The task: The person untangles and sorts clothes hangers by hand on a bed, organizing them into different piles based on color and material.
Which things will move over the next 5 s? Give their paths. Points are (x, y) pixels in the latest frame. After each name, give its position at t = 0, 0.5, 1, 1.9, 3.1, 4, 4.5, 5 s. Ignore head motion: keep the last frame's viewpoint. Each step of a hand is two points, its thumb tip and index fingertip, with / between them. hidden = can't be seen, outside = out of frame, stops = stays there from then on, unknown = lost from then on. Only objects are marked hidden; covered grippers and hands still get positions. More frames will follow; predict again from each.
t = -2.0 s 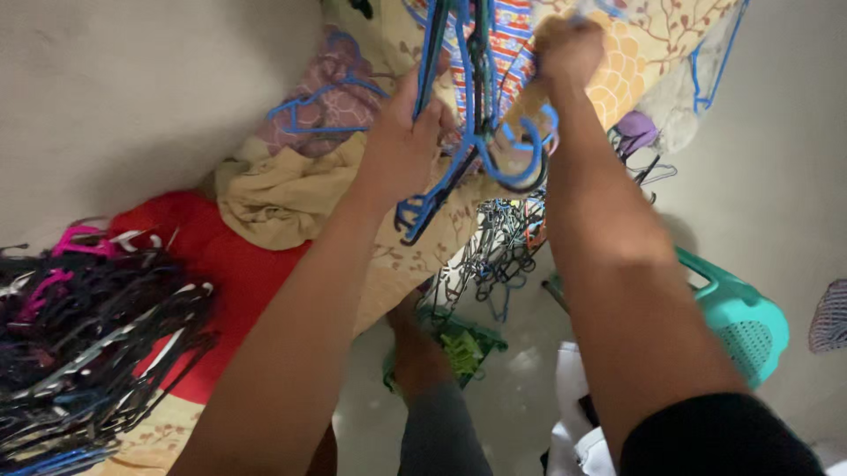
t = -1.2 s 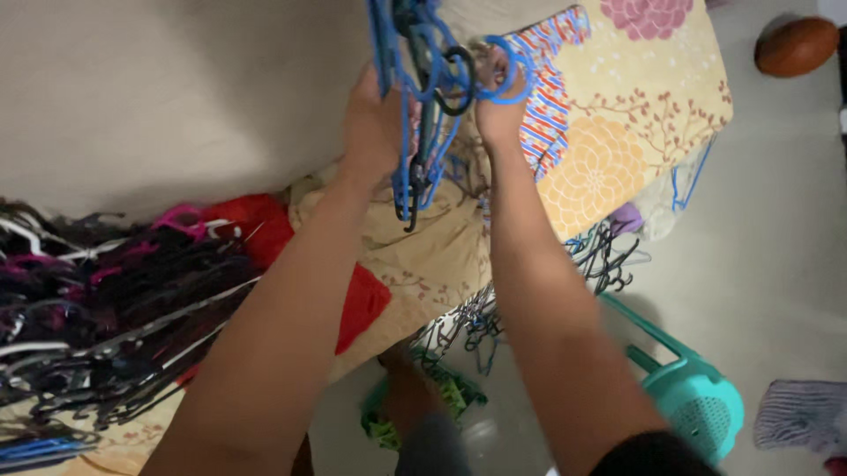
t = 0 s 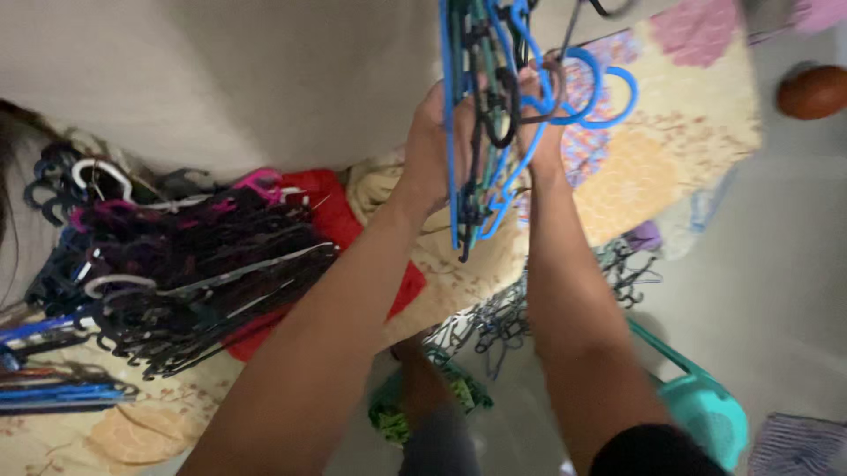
bunch of blue and dark hangers: (487, 112) (374, 193) outside outside outside outside outside outside
black hanger: (562, 40) (471, 119) (34, 175) hidden hidden hidden hidden hidden
left hand: (470, 102)/(484, 87) (368, 167)/(365, 163) outside outside outside (55, 386)/(51, 387) (55, 348)/(46, 349) outside
right hand: (532, 74)/(525, 73) (422, 256)/(412, 223) (133, 366)/(110, 275) outside (13, 373)/(38, 294) outside/(6, 310) (28, 370)/(38, 339) (30, 366)/(23, 339)

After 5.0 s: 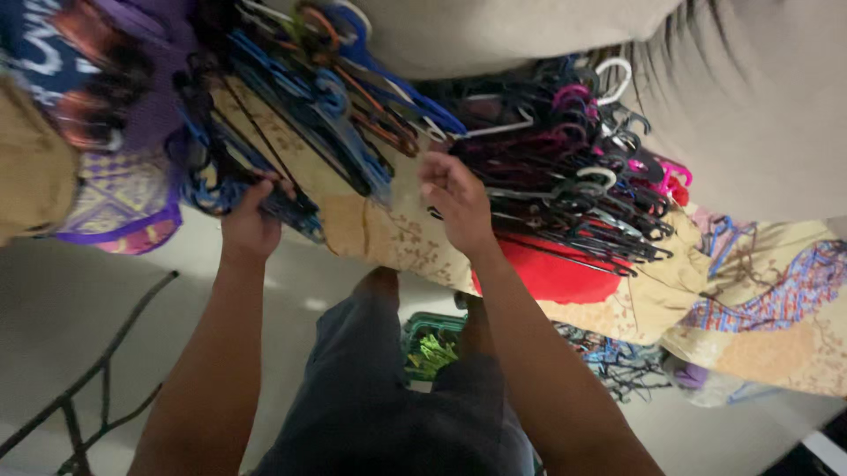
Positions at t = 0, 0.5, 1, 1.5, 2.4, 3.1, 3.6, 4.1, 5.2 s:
bunch of blue and dark hangers: (238, 165) hidden outside outside hidden hidden hidden outside outside
tan shorts: (668, 278) (668, 278) (668, 278) (668, 278) (668, 278) (668, 278) (724, 293) outside outside
small blue and pink hangers: (721, 245) (721, 245) (721, 245) (721, 245) (721, 245) (697, 243) (788, 293) outside hidden
left hand: (265, 182)/(258, 176) outside outside outside (814, 258)/(783, 227) (702, 267)/(689, 252) (705, 289)/(725, 273) outside unknown
right hand: (428, 189)/(426, 159) (478, 147)/(583, 21) outside outside (767, 318)/(758, 295) (661, 239)/(682, 236) (739, 299)/(751, 291) outside outside

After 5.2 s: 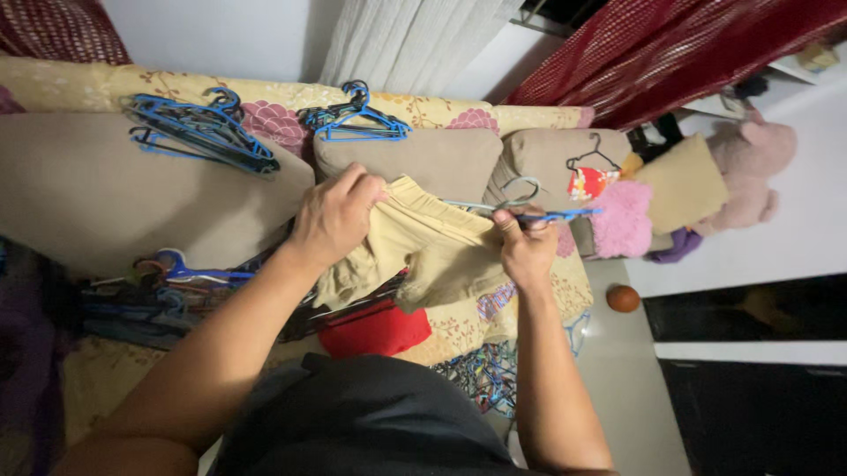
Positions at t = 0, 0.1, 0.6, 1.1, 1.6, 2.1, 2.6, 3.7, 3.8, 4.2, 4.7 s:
tan shorts: (423, 245) (411, 244) (407, 236) (408, 255) (274, 255) (350, 292) (274, 257) (261, 269) (338, 275) (329, 256) (283, 247)
small blue and pink hangers: (549, 216) (534, 220) (518, 199) (540, 205) (497, 204) (464, 164) (400, 167) (308, 193) (288, 192) (265, 143) (294, 93)
gray-green hanger: (492, 205) (480, 206) (453, 204) (502, 194) (480, 231) (351, 204) (318, 210) (281, 250) (269, 218) (246, 167) (288, 109)
left hand: (372, 192)/(378, 193) (361, 179)/(363, 182) (349, 143)/(349, 141) (377, 221)/(374, 222) (391, 228)/(380, 191) (365, 204)/(385, 207) (386, 235)/(389, 219) (361, 230)/(352, 197) (347, 224)/(350, 202) (308, 176)/(315, 150) (284, 201)/(263, 181)
right hand: (496, 211)/(502, 217) (480, 215)/(484, 219) (477, 198)/(482, 228) (535, 181)/(505, 186) (551, 143)/(536, 165) (425, 172)/(428, 167) (334, 209)/(357, 212) (332, 262)/(327, 230) (373, 224)/(369, 194) (376, 176)/(361, 180) (378, 129)/(373, 135)

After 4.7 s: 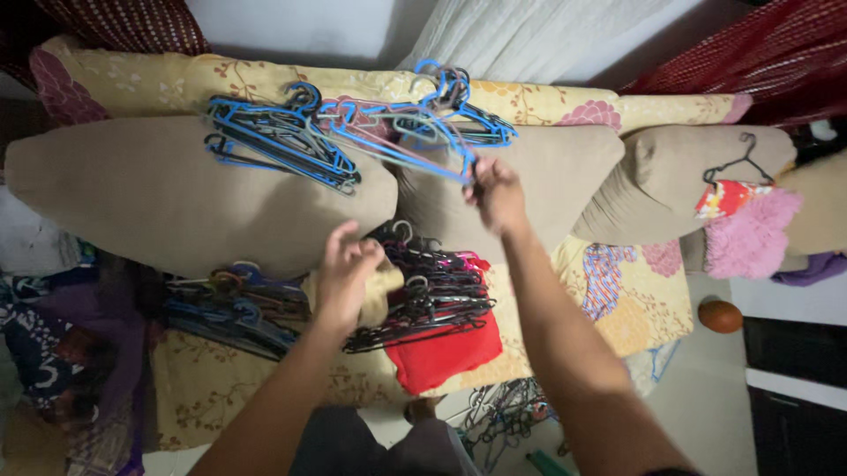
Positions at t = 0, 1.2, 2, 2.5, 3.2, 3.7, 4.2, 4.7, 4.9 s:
tan shorts: (371, 291) (443, 228) outside outside outside outside hidden hidden hidden
small blue and pink hangers: (397, 135) (464, 121) hidden hidden hidden hidden hidden hidden hidden
left hand: (378, 254)/(356, 225) (448, 198)/(449, 178) outside outside outside outside (545, 466)/(549, 456) (486, 428)/(491, 419) (476, 418)/(485, 412)
right hand: (481, 161)/(475, 168) (494, 192)/(497, 159) outside outside outside outside outside (452, 444)/(449, 445) (436, 429)/(435, 431)

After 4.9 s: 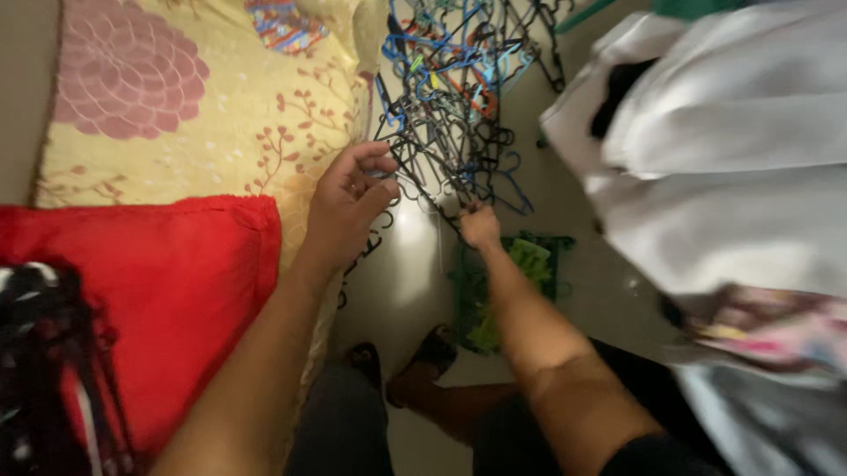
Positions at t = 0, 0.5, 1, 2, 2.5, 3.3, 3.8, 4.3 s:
bunch of black, brown and white hangers: (437, 172) (437, 172) (435, 188) (455, 195) (364, 74) (226, 187) stops
left hand: (389, 183)/(383, 149) (371, 185)/(369, 151) (383, 172)/(372, 147) (385, 154)/(383, 130) (234, 167)/(217, 153) (363, 179)/(333, 122) (354, 179)/(308, 137) (354, 189)/(312, 155)
right hand: (463, 210)/(469, 209) (463, 197)/(485, 184) (435, 200)/(471, 171) (453, 204)/(484, 169) outside (445, 203)/(453, 194) (431, 80)/(450, 46) (361, 188)/(377, 149)

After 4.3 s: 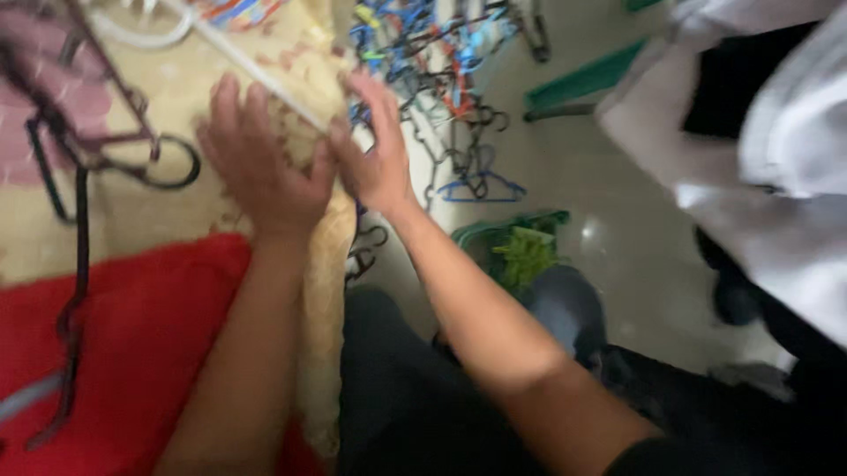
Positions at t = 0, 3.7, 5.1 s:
dark hangers with purple cloth: (363, 238) (363, 238) (467, 147)
left hand: (322, 138)/(257, 91) (272, 98)/outside (338, 142)/(304, 86)

